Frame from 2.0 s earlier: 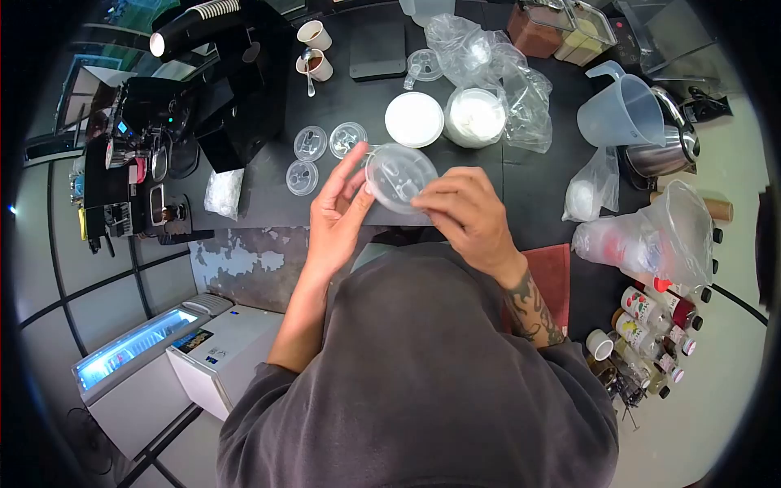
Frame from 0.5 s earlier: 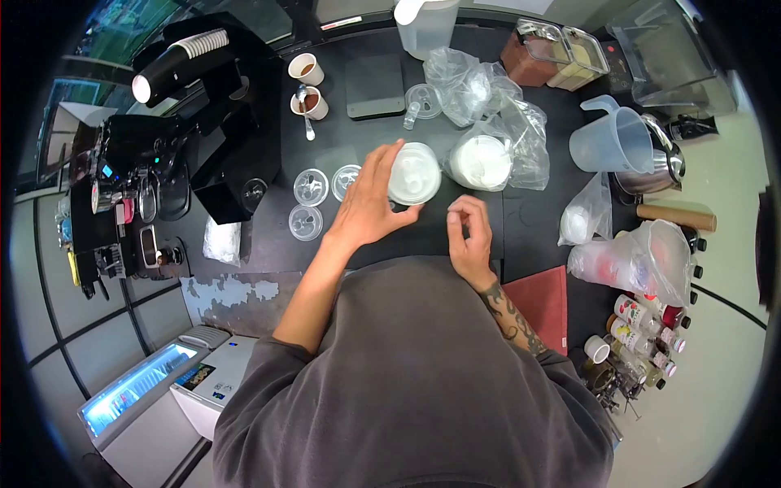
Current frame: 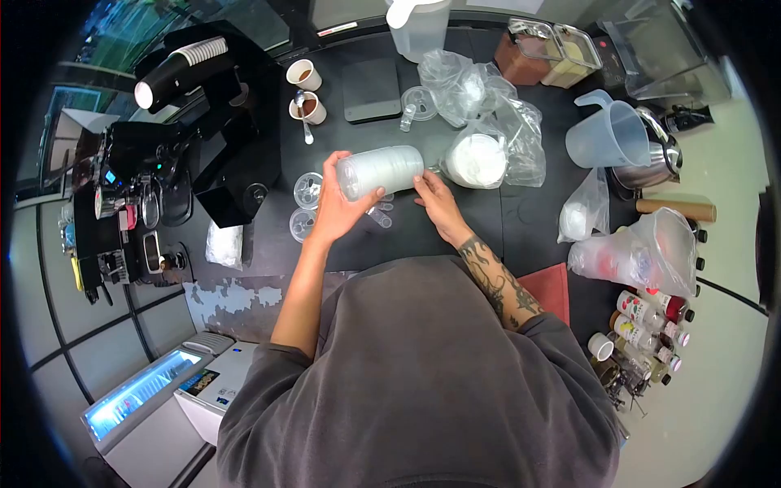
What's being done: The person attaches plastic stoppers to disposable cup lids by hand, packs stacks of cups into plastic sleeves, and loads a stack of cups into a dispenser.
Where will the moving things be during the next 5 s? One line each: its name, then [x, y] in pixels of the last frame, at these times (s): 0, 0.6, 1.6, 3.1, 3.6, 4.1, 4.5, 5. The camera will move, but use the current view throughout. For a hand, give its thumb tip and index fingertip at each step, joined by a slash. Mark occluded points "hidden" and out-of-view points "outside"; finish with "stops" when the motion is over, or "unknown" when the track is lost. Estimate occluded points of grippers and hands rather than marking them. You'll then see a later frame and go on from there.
stack of clear plastic lids: [381, 172] [381, 209] [401, 207] [416, 207] [419, 207] stops
clear plastic cup lid: [304, 224] [304, 224] [304, 224] [304, 224] [304, 224] [307, 226] [293, 242] [295, 240]
small clear plastic lid stopper: [379, 217] [379, 217] [379, 217] [379, 217] [379, 217] [379, 217] [375, 217] [352, 230]
left hand: [376, 194]/[347, 151] [354, 214]/[346, 173] [375, 195]/[368, 178] [419, 249]/[378, 184] [368, 250]/[338, 225] [319, 233]/[286, 212] [297, 252]/[283, 226] [286, 236]/[298, 228]
right hand: [415, 177]/[414, 173] [412, 231]/[416, 176] [427, 230]/[450, 180] [425, 224]/[442, 172] [431, 230]/[452, 183] [405, 254]/[409, 244] [369, 228]/[376, 214] [348, 239]/[349, 232]

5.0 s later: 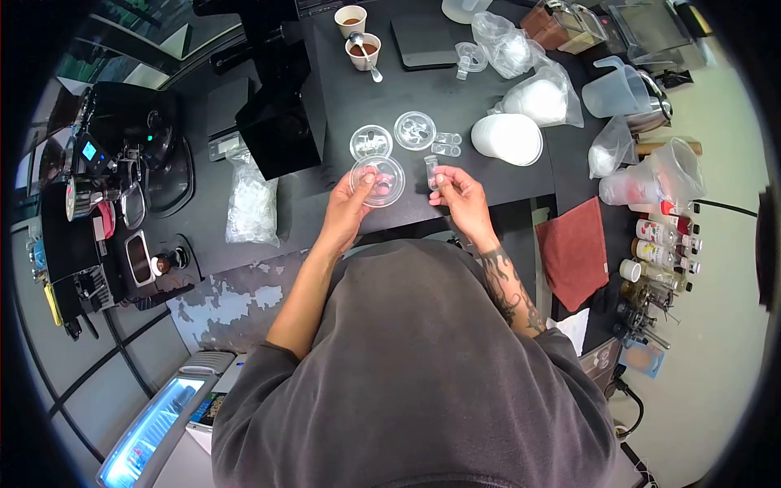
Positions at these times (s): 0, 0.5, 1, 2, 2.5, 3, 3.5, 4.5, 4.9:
clear plastic cup lid: [377, 182] [355, 174] [370, 190] [364, 188] [370, 191] [374, 199] [385, 191] [387, 197] [392, 207]
small clear plastic lid stopper: [432, 171] [409, 163] [401, 168] [376, 191] [375, 196] [379, 203] [392, 196] [394, 201] [399, 211]
left hand: [370, 176]/[377, 169] [342, 167]/[352, 153] [312, 167]/[382, 159] [342, 198]/[356, 139] [360, 189]/[371, 162] [368, 201]/[367, 176] [381, 217]/[360, 163] [384, 222]/[363, 180] [387, 234]/[379, 221]
right hand: [439, 177]/[432, 172] [418, 171]/[410, 164] [403, 179]/[395, 172] [381, 209]/[380, 187] [378, 222]/[378, 193] [396, 213]/[396, 181] [405, 214]/[409, 176] [402, 222]/[397, 206] [405, 233]/[401, 217]

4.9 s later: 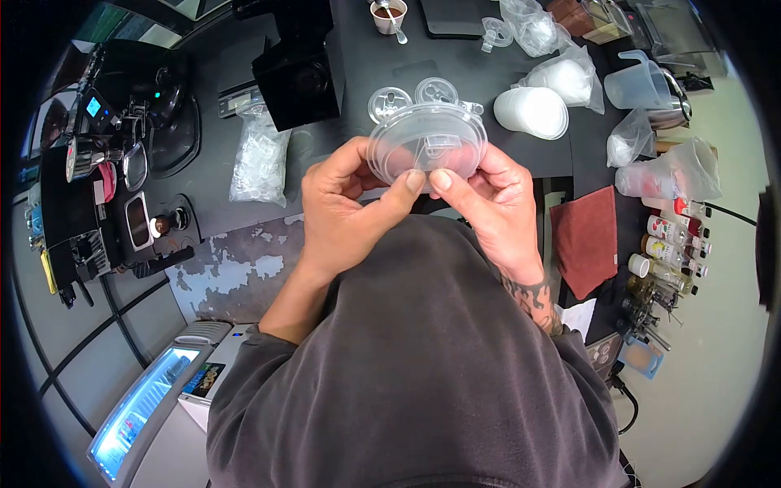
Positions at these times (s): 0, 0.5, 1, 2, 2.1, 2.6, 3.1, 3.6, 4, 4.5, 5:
clear plastic cup lid: [427, 146] [430, 143] [414, 153] [438, 167] [440, 172] [445, 179] [448, 180] [447, 161] [445, 163] [444, 154] [453, 181]
small clear plastic lid stopper: [432, 155] [434, 150] [417, 155] [457, 176] [458, 181] [462, 183] [457, 186] [452, 178] [451, 178] [444, 168] [453, 196]
left hand: [417, 178]/[409, 164] [420, 177]/[412, 156] [415, 172]/[406, 167] [438, 190]/[423, 164] [440, 196]/[423, 171] [442, 205]/[430, 178] [439, 211]/[430, 193] [428, 196]/[421, 181] [424, 197]/[416, 183] [418, 179]/[400, 135] [437, 208]/[431, 178]
right hand: [438, 179]/[434, 161] [439, 176]/[437, 160] [427, 178]/[426, 157] [450, 186]/[460, 127] [455, 192]/[466, 132] [461, 194]/[472, 139] [465, 190]/[478, 138] [472, 169]/[487, 128] [470, 172]/[475, 129] [456, 178]/[468, 137] [456, 197]/[463, 164]

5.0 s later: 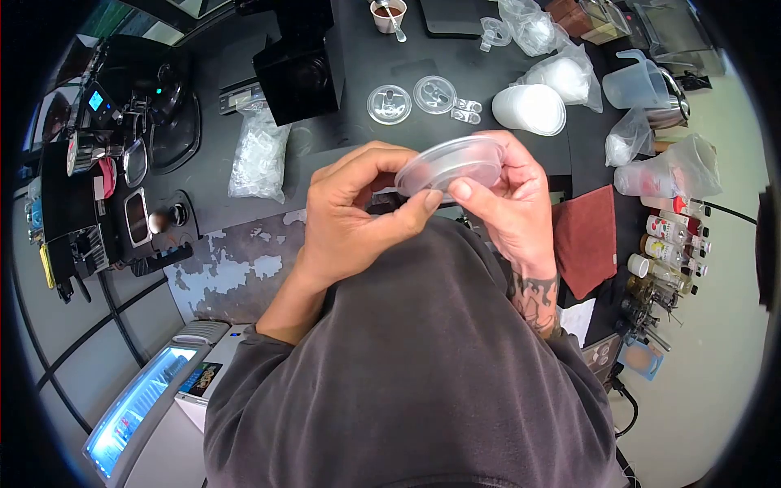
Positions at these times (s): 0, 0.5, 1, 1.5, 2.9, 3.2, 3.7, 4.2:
clear plastic cup lid: [449, 168] [451, 179] [446, 161] [456, 175] [430, 166] [433, 168] [441, 168] [455, 188]
small clear plastic lid stopper: [449, 183] [446, 190] [447, 167] [450, 180] [427, 152] [432, 154] [442, 157] [447, 177]
left hand: [433, 196]/[427, 165] [430, 193]/[422, 168] [436, 183]/[425, 152] [441, 192]/[435, 162] [398, 178]/[405, 111] [404, 168]/[413, 121] [411, 168]/[408, 116] [419, 188]/[436, 132]
right hand: [452, 184]/[459, 152] [448, 195]/[449, 161] [456, 175]/[453, 147] [455, 191]/[457, 169] [471, 174]/[482, 137] [479, 174]/[472, 140] [471, 200]/[453, 157] [446, 197]/[446, 168]

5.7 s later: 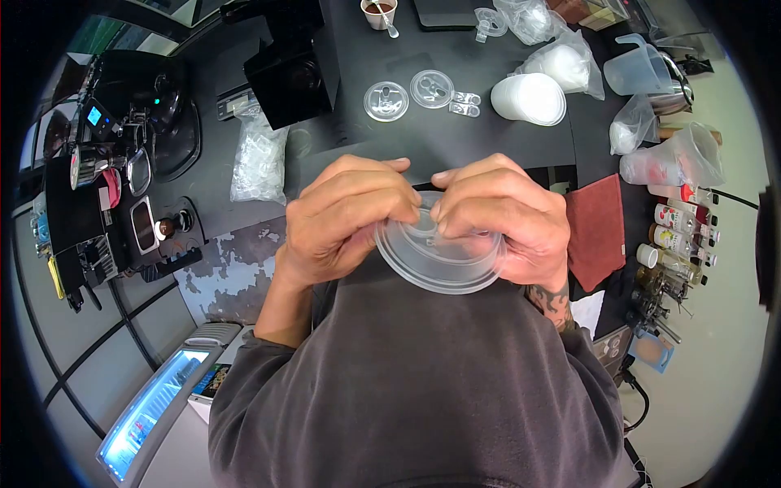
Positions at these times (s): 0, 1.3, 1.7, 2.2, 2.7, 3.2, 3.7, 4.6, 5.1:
clear plastic cup lid: [439, 243] [434, 259] [433, 268] [434, 253] [429, 258] [423, 246] [424, 234] [430, 226] [429, 147]
small clear plastic lid stopper: [430, 222] [445, 243] [444, 247] [447, 232] [447, 238] [439, 224] [430, 211] [437, 206] [429, 156]
left hand: [418, 226]/[405, 207] [424, 256]/[415, 231] [426, 257]/[412, 235] [424, 254]/[425, 230] [416, 252]/[418, 228] [410, 243]/[410, 217] [405, 222]/[379, 192] [410, 216]/[383, 196] [419, 203]/[402, 113]
right hand: [442, 253]/[446, 220] [494, 265]/[476, 245] [484, 253]/[466, 235] [501, 256]/[468, 231] [471, 288]/[475, 224] [463, 264]/[467, 211] [465, 257]/[476, 194] [471, 280]/[503, 145] [436, 167]/[437, 126]

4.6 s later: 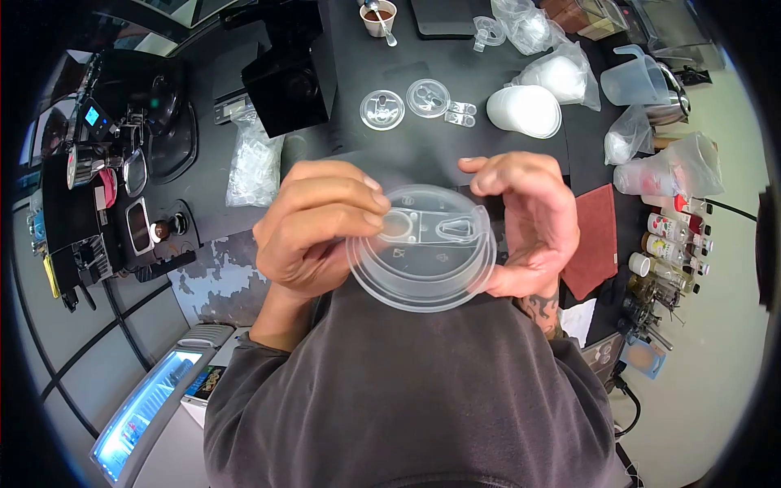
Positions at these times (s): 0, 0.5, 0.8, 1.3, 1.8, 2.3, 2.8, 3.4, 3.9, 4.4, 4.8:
clear plastic cup lid: [422, 246] [423, 163] [418, 166] [415, 177] [425, 200] [420, 210] [420, 210] [408, 168] [423, 158] [434, 143] [427, 159]
small clear plastic lid stopper: [430, 227] [423, 172] [418, 178] [418, 192] [431, 220] [423, 221] [421, 217] [410, 180] [415, 164] [436, 162] [419, 168]
left hand: [403, 235]/[378, 218] [413, 217]/[398, 129] [404, 192]/[397, 159] [413, 196]/[402, 166] [427, 223]/[413, 180] [424, 228]/[413, 196] [429, 229]/[413, 198] [393, 163]/[381, 150] [401, 163]/[399, 145] [429, 195]/[433, 174] [407, 184]/[409, 152]
right hand: [461, 298]/[496, 169] [430, 184]/[432, 141] [422, 194]/[429, 136] [423, 202]/[421, 143] [444, 215]/[435, 181] [440, 225]/[429, 193] [438, 223]/[428, 191] [418, 193]/[417, 174] [426, 171]/[428, 163] [440, 161]/[440, 152] [430, 176]/[432, 167]

